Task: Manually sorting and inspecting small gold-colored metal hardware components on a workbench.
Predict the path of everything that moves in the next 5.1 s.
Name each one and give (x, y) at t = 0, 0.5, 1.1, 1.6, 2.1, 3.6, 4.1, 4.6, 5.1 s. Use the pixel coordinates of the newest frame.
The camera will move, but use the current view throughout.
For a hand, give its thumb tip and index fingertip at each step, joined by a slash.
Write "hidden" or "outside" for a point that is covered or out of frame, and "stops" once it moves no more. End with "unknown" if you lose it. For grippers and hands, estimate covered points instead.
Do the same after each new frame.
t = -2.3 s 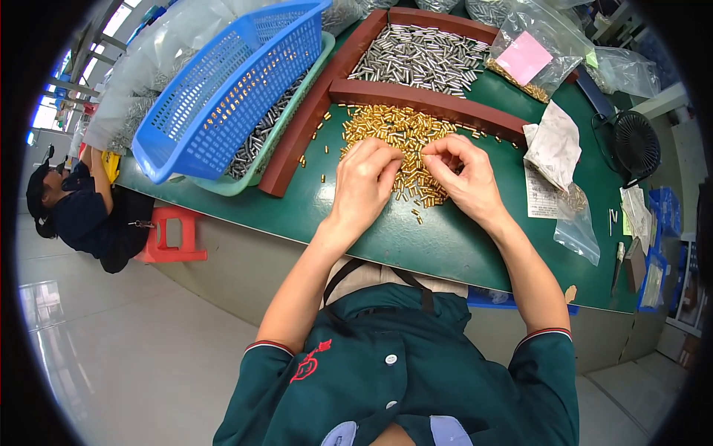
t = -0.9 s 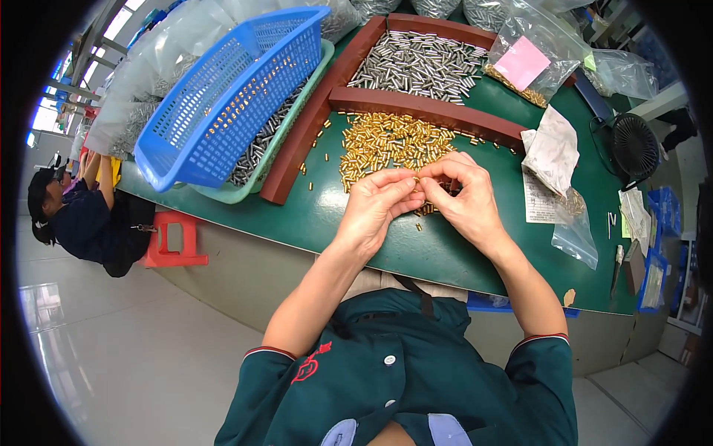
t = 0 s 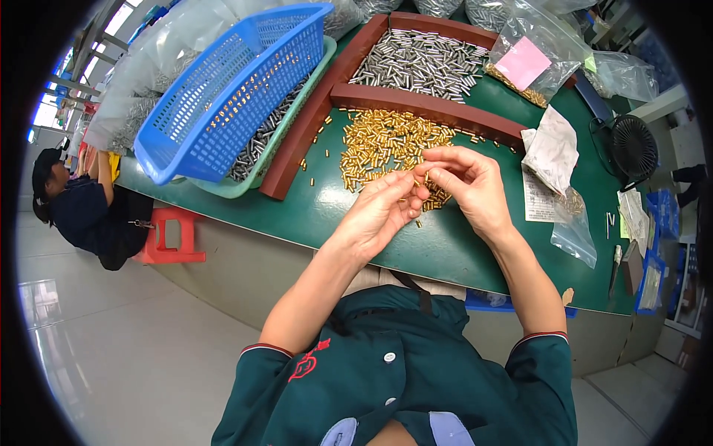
small bunch of gold metal pins: (421, 181) (410, 194) hidden hidden hidden hidden hidden hidden hidden
left hand: (404, 178)/(418, 177) (400, 171)/(427, 173) (163, 69)/(183, 58) (326, 127)/(323, 120) (407, 170)/(407, 159) (408, 177)/(412, 179) (411, 187)/(420, 189) (411, 185)/(423, 196) (402, 181)/(420, 194)
right hand: (428, 172)/(420, 156) (417, 185)/(417, 163) (449, 151)/(447, 143) (424, 171)/(427, 165) (421, 172)/(425, 166) (422, 186)/(421, 181) (427, 191)/(422, 190) stops

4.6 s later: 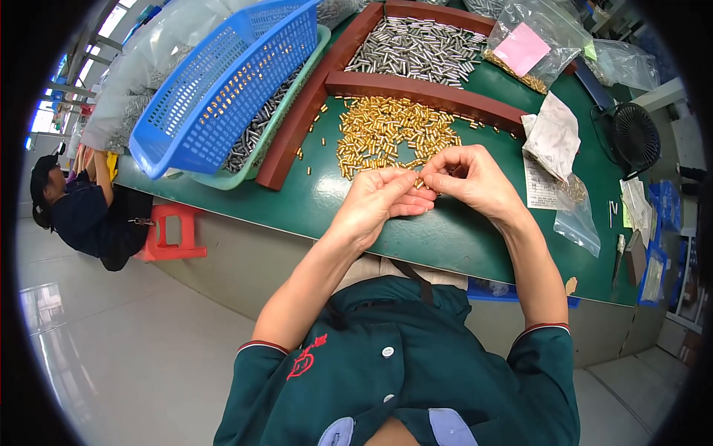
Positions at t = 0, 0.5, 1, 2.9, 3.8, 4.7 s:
left hand: (409, 171)/(422, 183) (400, 167)/(418, 180) (394, 159)/(419, 179) (149, 41)/(161, 41) (425, 147)/(431, 135) (425, 138)/(425, 132)
right hand: (425, 179)/(422, 180) (427, 178)/(423, 176) (426, 177)/(427, 176) (448, 143)/(445, 145) (454, 138)/(448, 133) (451, 151)/(450, 147)

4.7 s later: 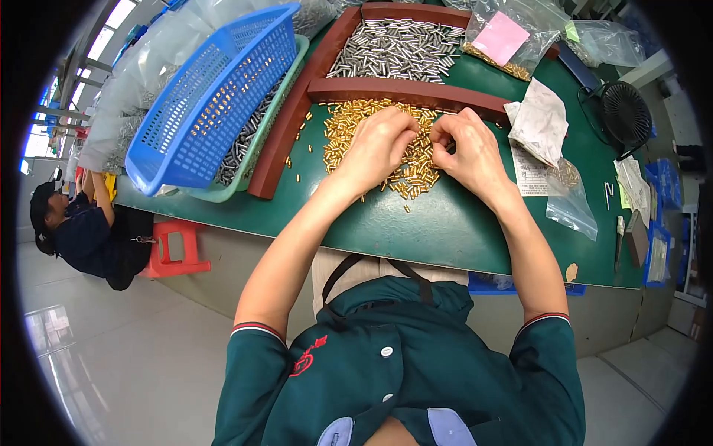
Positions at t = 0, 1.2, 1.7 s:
left hand: (409, 136)/(409, 130) (390, 167)/(398, 163) (396, 173)/(405, 169)
right hand: (437, 147)/(435, 142) (407, 172)/(402, 165) (411, 170)/(404, 170)

